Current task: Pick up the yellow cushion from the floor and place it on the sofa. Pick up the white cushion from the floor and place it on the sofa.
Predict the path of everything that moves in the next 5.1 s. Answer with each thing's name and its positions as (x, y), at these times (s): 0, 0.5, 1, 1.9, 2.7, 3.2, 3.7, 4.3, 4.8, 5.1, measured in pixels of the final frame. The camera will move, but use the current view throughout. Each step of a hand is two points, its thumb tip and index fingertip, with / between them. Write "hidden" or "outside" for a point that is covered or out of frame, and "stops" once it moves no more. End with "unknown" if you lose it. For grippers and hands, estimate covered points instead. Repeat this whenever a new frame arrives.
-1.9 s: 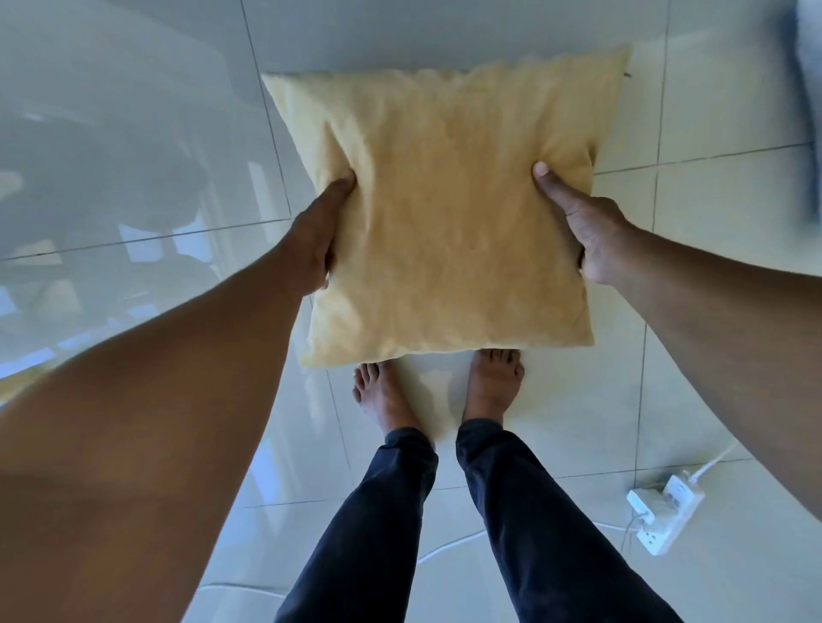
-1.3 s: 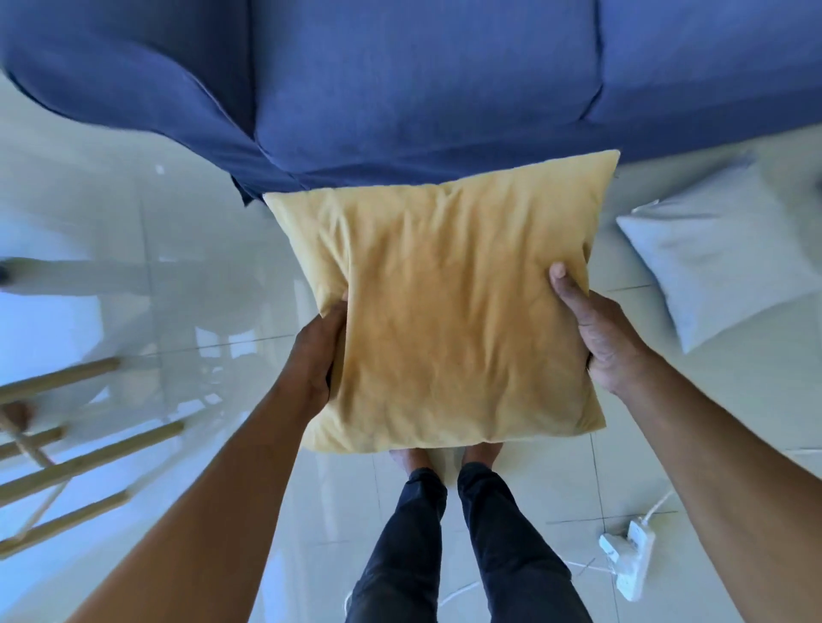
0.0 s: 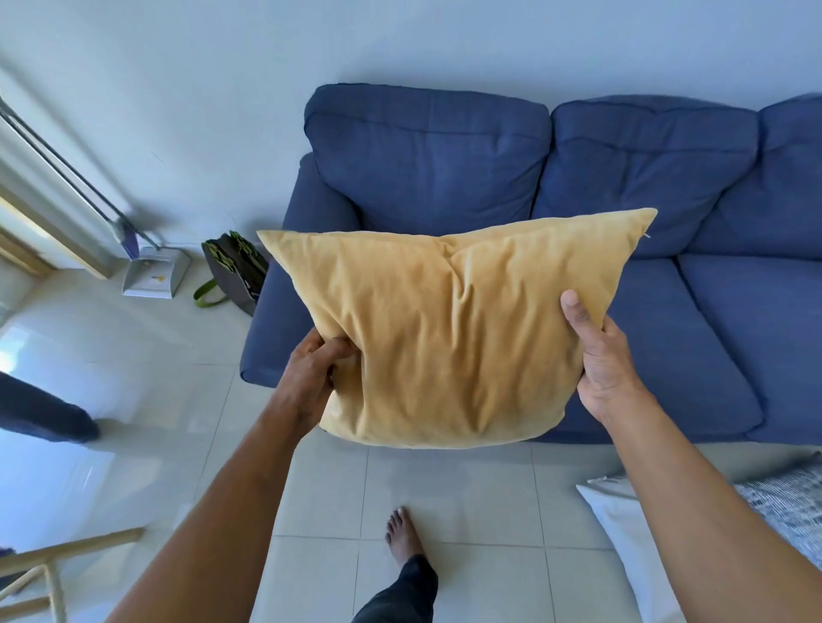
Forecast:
yellow cushion: (456, 334) (456, 291) (453, 255) (442, 251) (440, 251) (429, 250) stops
left hand: (355, 353)/(361, 332) (357, 239)/(366, 242) (382, 191)/(381, 189) (387, 189)/(382, 195) (369, 157)/(370, 158) (378, 178)/(382, 186) (464, 205)/(445, 191) (597, 317)/(591, 282) (768, 489)/(766, 437) (809, 522)/(801, 471)
right hand: (567, 294)/(560, 286) (536, 222)/(540, 226) (513, 183)/(519, 189) (495, 176)/(501, 188) (512, 160)/(515, 163) (518, 169)/(516, 179) (523, 214)/(548, 206) (663, 358)/(714, 363) outside outside

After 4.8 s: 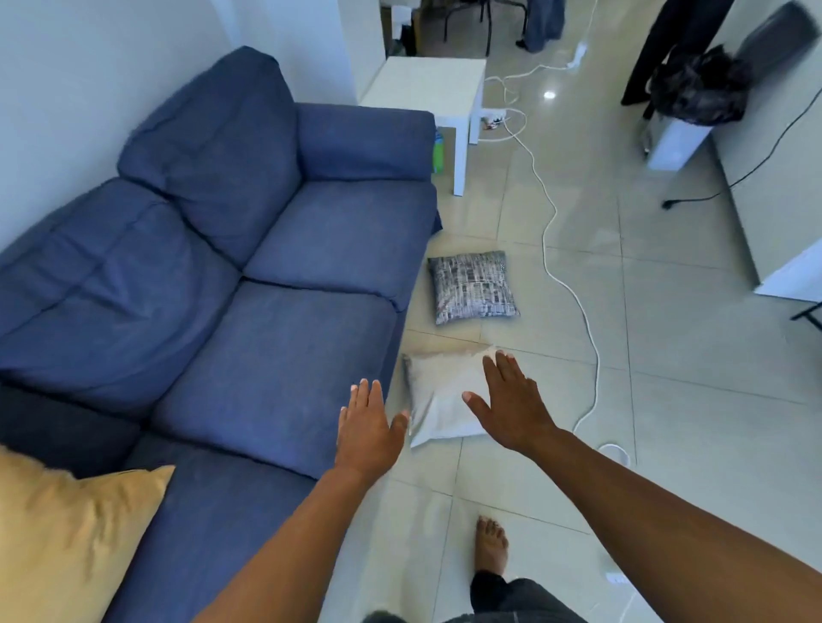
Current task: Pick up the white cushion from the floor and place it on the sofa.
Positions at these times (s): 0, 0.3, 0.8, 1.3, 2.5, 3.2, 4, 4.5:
white cushion: (450, 393) (450, 393) (450, 393) (450, 393) (463, 366) (457, 293) (327, 252) (256, 276)
left hand: (400, 408)/(368, 377) (432, 383)/(401, 358) (431, 336)/(409, 323) (434, 354)/(416, 348) (437, 349)/(433, 359) (419, 267)/(414, 275) (273, 265)/(270, 270) (192, 288)/(177, 291)
right hand: (469, 389)/(489, 356) (493, 364)/(511, 338) (481, 328)/(499, 311) (474, 343)/(489, 332) (481, 332)/(490, 339) (495, 244)/(502, 253) (337, 168)/(348, 188) (240, 191)/(254, 202)

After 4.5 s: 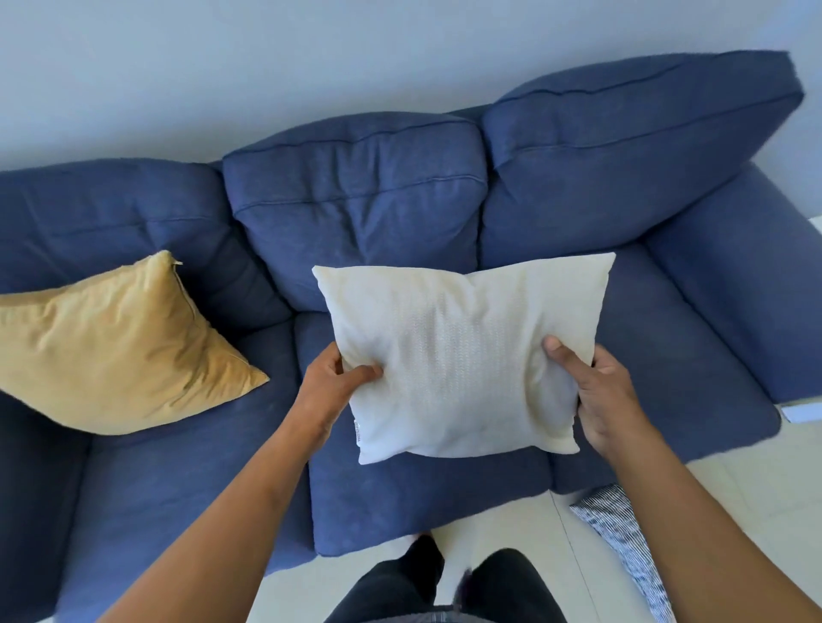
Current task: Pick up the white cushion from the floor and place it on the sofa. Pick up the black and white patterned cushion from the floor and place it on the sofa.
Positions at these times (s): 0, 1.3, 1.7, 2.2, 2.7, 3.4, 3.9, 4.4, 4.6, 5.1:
white cushion: (462, 360) (394, 303) (393, 301) (378, 298) stops
black and white patterned cushion: (627, 540) (627, 540) (627, 540) (627, 540) (627, 540) (627, 540) (627, 540) (627, 540) (627, 540) (662, 523)
left hand: (379, 369)/(371, 346) (321, 286)/(319, 282) (301, 247)/(302, 248) (288, 272)/(300, 272) (438, 321)/(423, 303) (756, 483)/(733, 429) outside (763, 518)/(743, 488) (730, 511)/(714, 486) (660, 485)/(630, 461)
right hand: (543, 339)/(545, 336) (437, 246)/(449, 244) (452, 221)/(454, 217) (459, 231)/(467, 233) (515, 306)/(536, 288) outside outside (817, 582)/outside (775, 567)/(796, 583) (712, 540)/(708, 566)

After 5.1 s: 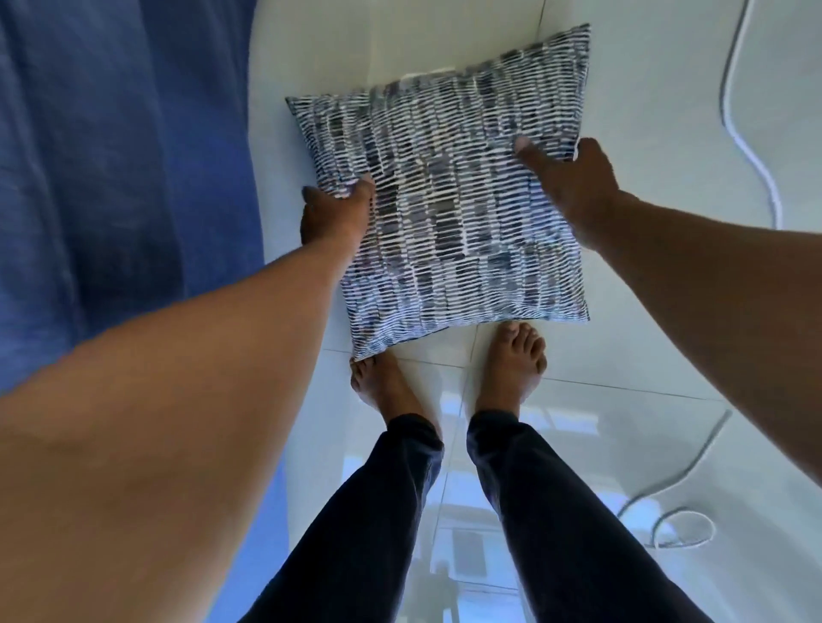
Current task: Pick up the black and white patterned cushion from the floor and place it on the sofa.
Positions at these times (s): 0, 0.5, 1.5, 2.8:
black and white patterned cushion: (452, 199) (505, 205) hidden hidden
left hand: (369, 177)/(315, 195) (399, 187)/(395, 196) unknown
right hand: (510, 140)/(558, 154) (672, 31)/(643, 110) unknown

